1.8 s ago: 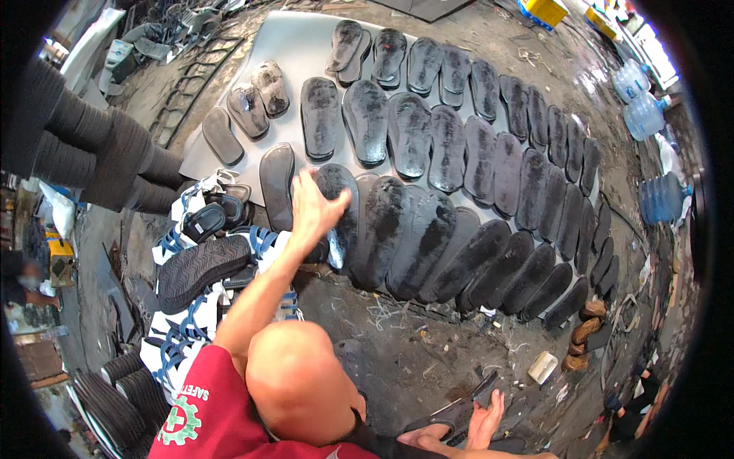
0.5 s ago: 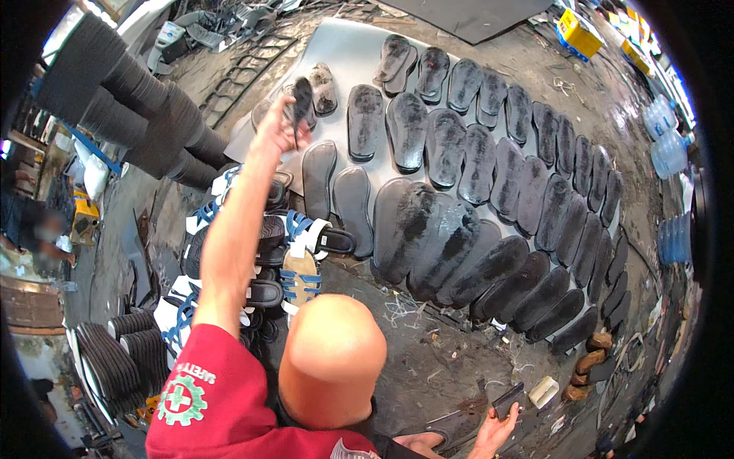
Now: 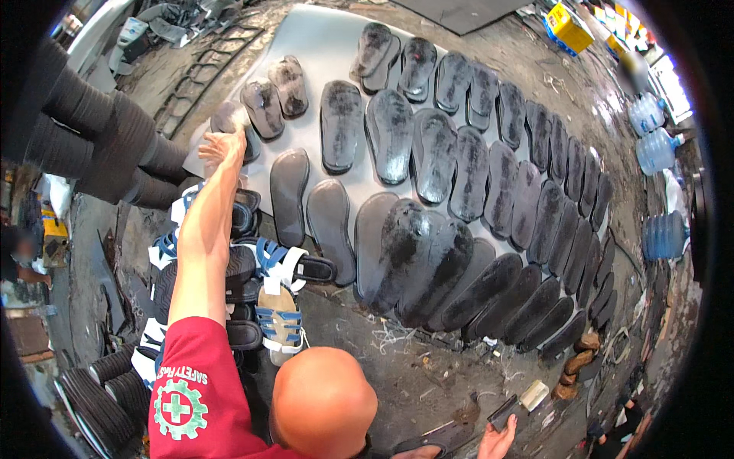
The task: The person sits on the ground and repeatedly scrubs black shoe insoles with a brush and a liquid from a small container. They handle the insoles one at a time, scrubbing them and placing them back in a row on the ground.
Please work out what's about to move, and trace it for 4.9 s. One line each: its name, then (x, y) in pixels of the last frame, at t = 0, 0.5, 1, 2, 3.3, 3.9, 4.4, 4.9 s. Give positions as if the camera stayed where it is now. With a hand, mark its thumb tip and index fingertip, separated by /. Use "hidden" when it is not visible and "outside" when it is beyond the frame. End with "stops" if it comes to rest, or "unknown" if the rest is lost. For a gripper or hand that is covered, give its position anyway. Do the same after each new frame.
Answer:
small flat black brush: (502, 410) (515, 420) (531, 410) stops
black insole: (564, 335) (564, 335) (564, 335) (569, 332) (613, 356) (597, 373) stops
left hand: (243, 128)/(210, 136) (354, 46)/(345, 36) (599, 212)/(599, 172) (538, 306)/(536, 257) (530, 316)/(526, 291) (541, 332)/(533, 309) (550, 363)/(538, 334) (576, 426)/(582, 394)
right hand: (511, 418)/(507, 412) (517, 429)/(522, 420) (527, 418)/(521, 416) (539, 330)/(567, 338) (636, 350)/(644, 358) (581, 362)/(593, 374) (532, 330)/(561, 327) (525, 321)/(555, 322)

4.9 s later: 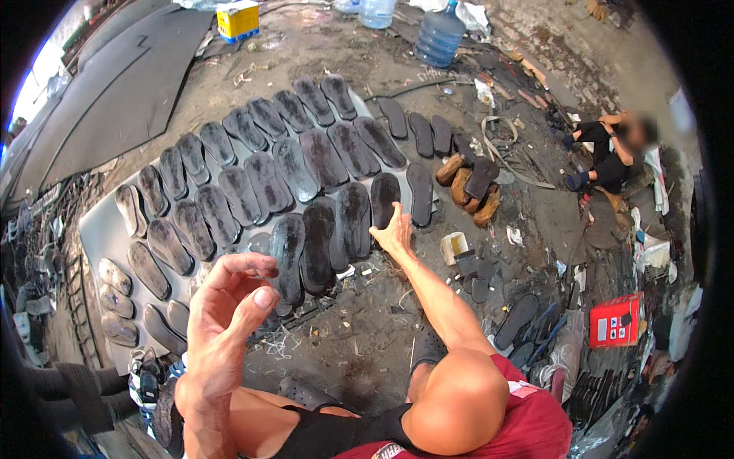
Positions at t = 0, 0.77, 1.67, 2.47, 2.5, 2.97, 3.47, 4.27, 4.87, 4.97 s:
black insole: (385, 200) (453, 128) hidden hidden hidden hidden hidden hidden hidden hidden
black insole: (352, 219) (352, 219) (352, 219) (352, 224) (354, 224) (399, 162) (451, 111) (443, 136) stops
black insole: (318, 244) (318, 244) (318, 244) (318, 244) (318, 244) (318, 244) (318, 244) (318, 244) (324, 229) (331, 216)
left hand: (268, 290)/(267, 266) (217, 247)/(218, 242) (237, 249)/(236, 244) (222, 266)/(224, 254) (222, 266)/(224, 254) (214, 267)/(218, 257) (228, 265)/(226, 264) (238, 288)/(233, 281) (210, 308)/(211, 292) (214, 301)/(217, 286)
right hand: (371, 229)/(395, 201) (462, 105)/(466, 112) (434, 163)/(449, 146) (347, 241)/(361, 207) (350, 238)/(366, 207) (427, 140)/(427, 138) (440, 119)/(463, 110) (318, 279)/(328, 233) (333, 250)/(350, 216) (350, 224)/(368, 192)

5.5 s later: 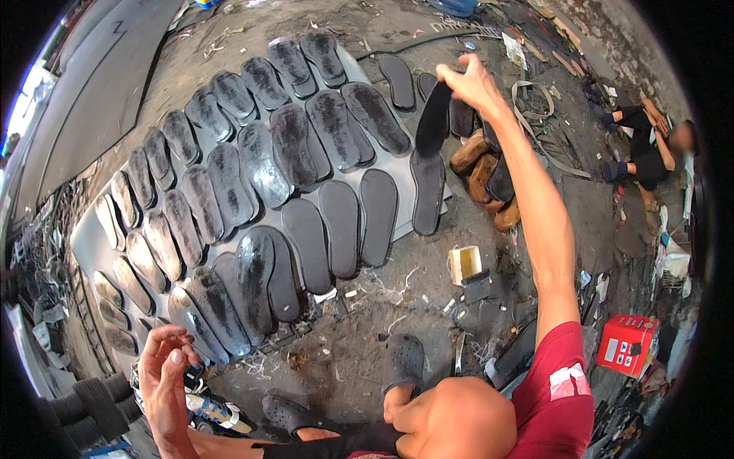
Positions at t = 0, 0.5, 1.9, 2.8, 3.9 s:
black insole: (434, 118) (429, 98) stops
black insole: (256, 280) (256, 280) (254, 286) (387, 64) (388, 78)
left hand: (175, 353)/(179, 336) (188, 337)/(190, 329) (137, 400)/(139, 378) (187, 364)/(184, 354) (103, 401)/(112, 396)
right hand: (428, 71)/(455, 60) (417, 118)/(447, 102) (244, 288)/(241, 278) (395, 79)/(396, 72) (256, 357)/(235, 344)

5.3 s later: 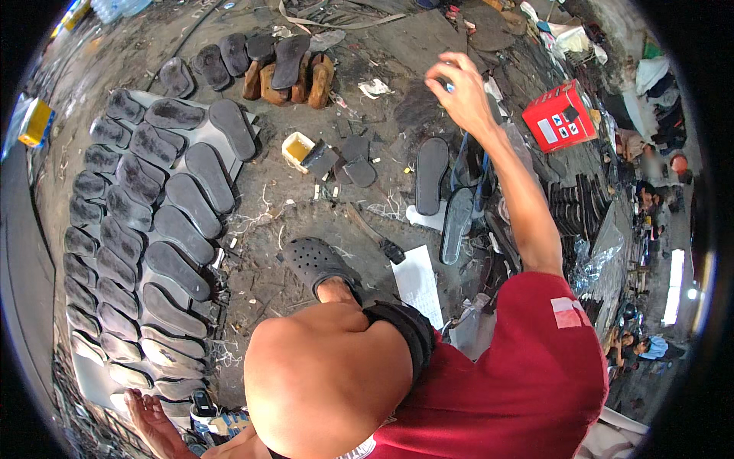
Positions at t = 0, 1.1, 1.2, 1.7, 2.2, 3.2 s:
black insole: (172, 358) (172, 358) (172, 358) (172, 363) (114, 315) hidden
left hand: (127, 400)/(128, 385) (121, 458)/(128, 455) outside outside outside (117, 434)/(124, 433)
right hand: (430, 85)/(432, 79) (237, 296)/(227, 286) (222, 338)/(206, 332) (202, 370)/(196, 367) (111, 304)/(107, 288) (453, 257)/(459, 254)

